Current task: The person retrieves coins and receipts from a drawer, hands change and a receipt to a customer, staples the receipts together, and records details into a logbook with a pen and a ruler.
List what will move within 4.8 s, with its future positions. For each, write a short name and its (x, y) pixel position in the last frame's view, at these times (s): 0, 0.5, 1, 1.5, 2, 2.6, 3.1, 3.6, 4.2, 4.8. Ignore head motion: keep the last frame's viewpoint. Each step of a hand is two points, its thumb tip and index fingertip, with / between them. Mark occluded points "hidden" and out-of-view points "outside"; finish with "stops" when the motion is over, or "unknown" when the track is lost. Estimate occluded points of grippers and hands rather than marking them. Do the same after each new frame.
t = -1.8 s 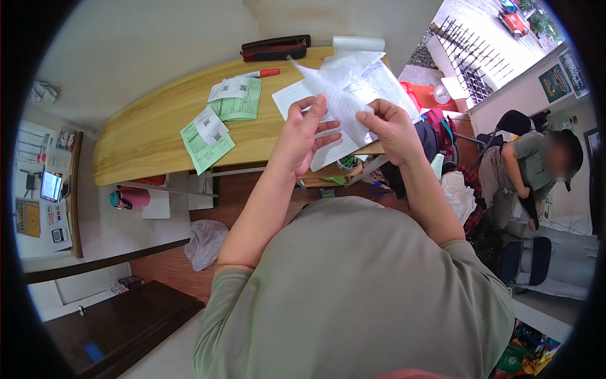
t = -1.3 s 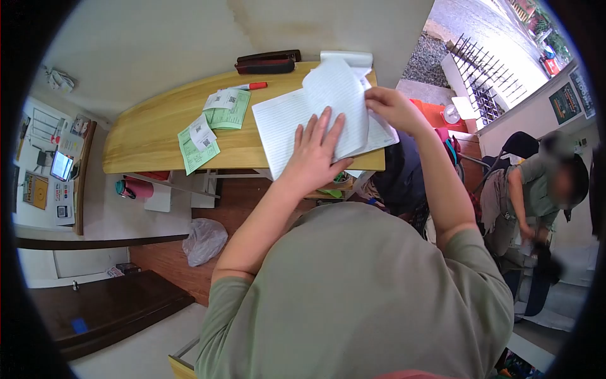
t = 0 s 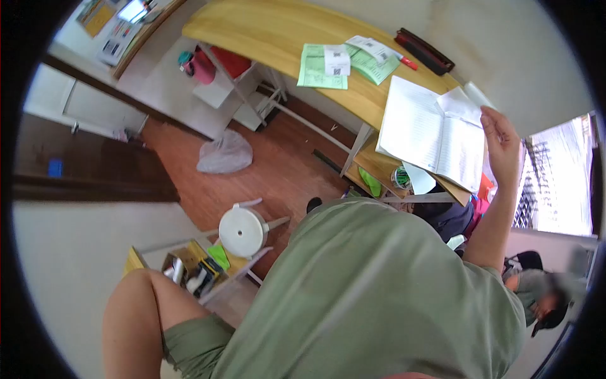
right hand: (486, 120)/(485, 112) (426, 110)/(439, 96) (441, 132)/(451, 119) (384, 43)/(393, 34) (176, 105)/(179, 101) (119, 119)/(121, 119) (134, 123)/(139, 122) (130, 170)/(134, 173) (164, 184)/(171, 188) (198, 127)/(200, 121)

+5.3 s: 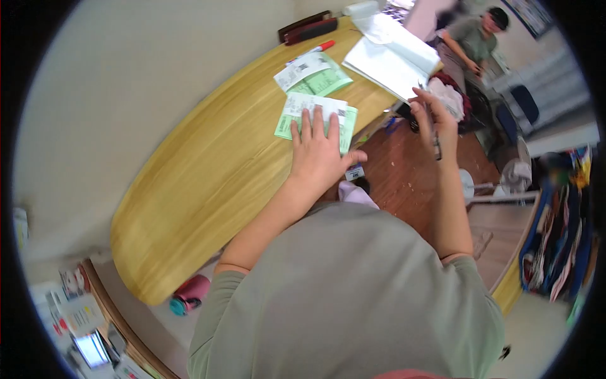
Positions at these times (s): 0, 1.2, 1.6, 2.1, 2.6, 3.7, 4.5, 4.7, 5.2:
black-capped ballpoint pen: (431, 123) (368, 33) (366, 36) (364, 35) (364, 35) (366, 32) (377, 26) (410, 23) (442, 84)
left hand: (356, 152)/(331, 113) (395, 83)/(370, 71) (389, 83)/(364, 70) stops
right hand: (415, 104)/(416, 92) (341, 50)/(351, 55) (341, 51)/(354, 59) (341, 52)/(354, 60) (342, 52)/(355, 60) (343, 50)/(358, 56) (351, 29)/(354, 37) (384, 23)/(381, 23) (420, 86)/(417, 81)

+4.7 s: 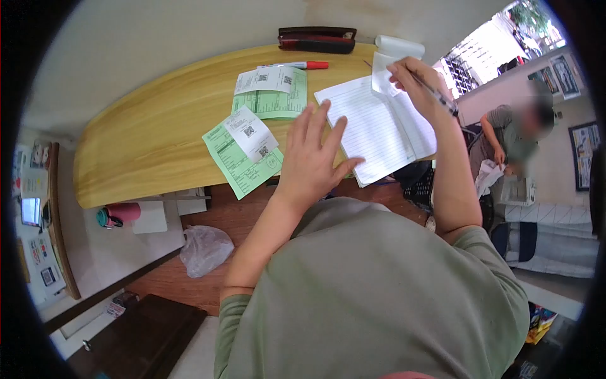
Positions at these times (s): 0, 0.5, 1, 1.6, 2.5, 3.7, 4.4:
white lined logbook: (381, 128) (389, 118) (383, 125) (392, 121) (386, 126) stops
black-capped ballpoint pen: (428, 89) (420, 183) (449, 168) (432, 187) (398, 175) (389, 85) (375, 78)
clear plastic ruler: hidden hidden (334, 175) (379, 188) (350, 136) stops
left hand: (356, 159)/(345, 124) (356, 151)/(356, 136) (341, 150)/(335, 141) (374, 198)/(383, 190) (354, 146)/(345, 119) (353, 149)/(343, 124) (350, 150)/(341, 125)
right hand: (390, 71)/(392, 71) (388, 169)/(388, 162) (418, 140)/(414, 143) (402, 157)/(405, 154) (372, 158)/(370, 147) (347, 76)/(356, 91) (338, 77)/(350, 95)

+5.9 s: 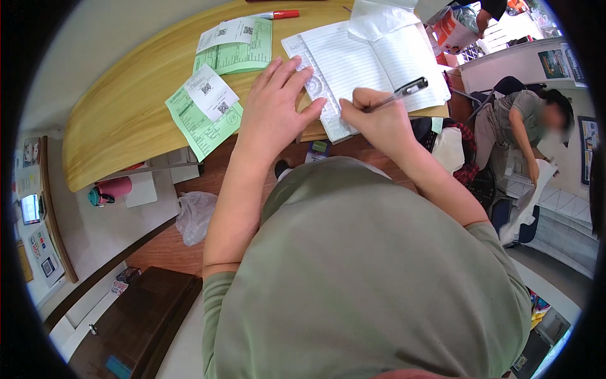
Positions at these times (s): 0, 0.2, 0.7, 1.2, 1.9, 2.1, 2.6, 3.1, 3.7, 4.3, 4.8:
black-capped ballpoint pen: (392, 99) (409, 96) (396, 59) (396, 59) (394, 57) (394, 57) (394, 58) (394, 58) (368, 18) (350, 17) (348, 18)
clear plastic ruler: (316, 88) (317, 88) (333, 82) (335, 82) (337, 81) (338, 81) (339, 82) (338, 81) (335, 83) (334, 92) (338, 90)
left hand: (320, 101)/(308, 71) (320, 100)/(308, 71) (335, 95)/(321, 67) unknown
right hand: (343, 107)/(359, 115) (355, 104)/(371, 119) (338, 43)/(343, 48) (340, 41)/(344, 51) (339, 43)/(342, 51) (339, 42)/(342, 50) (338, 44)/(340, 50) (339, 43)/(342, 50) (319, 19)/(333, 33) stops

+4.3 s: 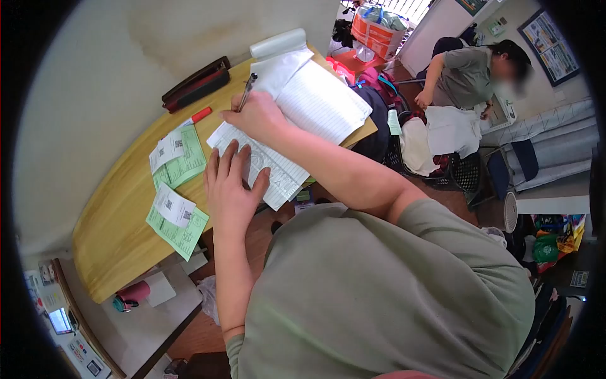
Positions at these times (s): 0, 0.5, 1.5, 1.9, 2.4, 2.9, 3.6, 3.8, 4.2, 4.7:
black-capped ballpoint pen: (245, 94) (244, 96) (247, 88) (249, 91) (251, 88) (319, 143) (270, 80) (272, 77) (261, 77) (259, 79)
clear plastic ruler: (258, 171) (260, 167) (258, 165) (260, 165) (254, 164) (255, 162) (264, 154) stops
right hand: (223, 115)/(238, 113) (224, 115)/(238, 115) (224, 114)/(239, 115) (223, 114)/(239, 114) (224, 117)/(242, 119) (282, 172)/(302, 173) (230, 104)/(244, 108) (231, 103)/(248, 107) (227, 108)/(248, 107) (227, 110)/(248, 107)

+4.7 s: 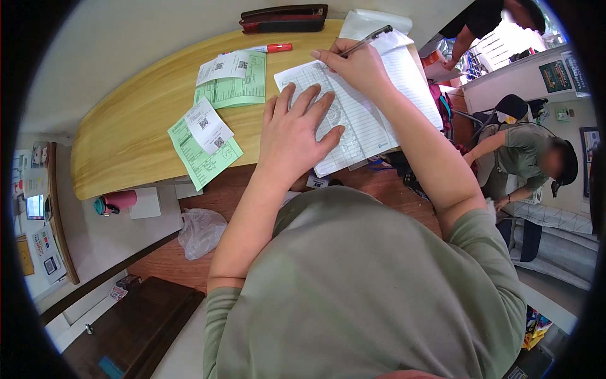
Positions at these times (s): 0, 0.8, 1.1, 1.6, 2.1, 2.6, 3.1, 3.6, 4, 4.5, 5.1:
black-capped ballpoint pen: (361, 44) (365, 42) (363, 43) (359, 44) (355, 44) (355, 44) (376, 76) (436, 116) (393, 59) (382, 62) (374, 41)
clear plastic ruler: (335, 116) (336, 116) (336, 116) (336, 116) (337, 116) (336, 117) (335, 118) (335, 117) (352, 116) stops
left hand: (337, 129)/(330, 95) (337, 130)/(331, 97) (337, 130)/(330, 97) (336, 131)/(330, 98) (337, 130)/(330, 98) (336, 131)/(330, 98) (336, 132)/(329, 98) (339, 130)/(332, 98) (353, 128)/(344, 94) stops
right hand: (315, 56)/(334, 64) (318, 50)/(337, 65) (316, 54)/(334, 65) (313, 57)/(332, 65) (314, 61)/(330, 65) (314, 60)/(330, 64) (332, 94)/(350, 100) (370, 123)/(386, 132) (345, 66)/(354, 73) (337, 66)/(339, 70) (327, 49)/(344, 62)

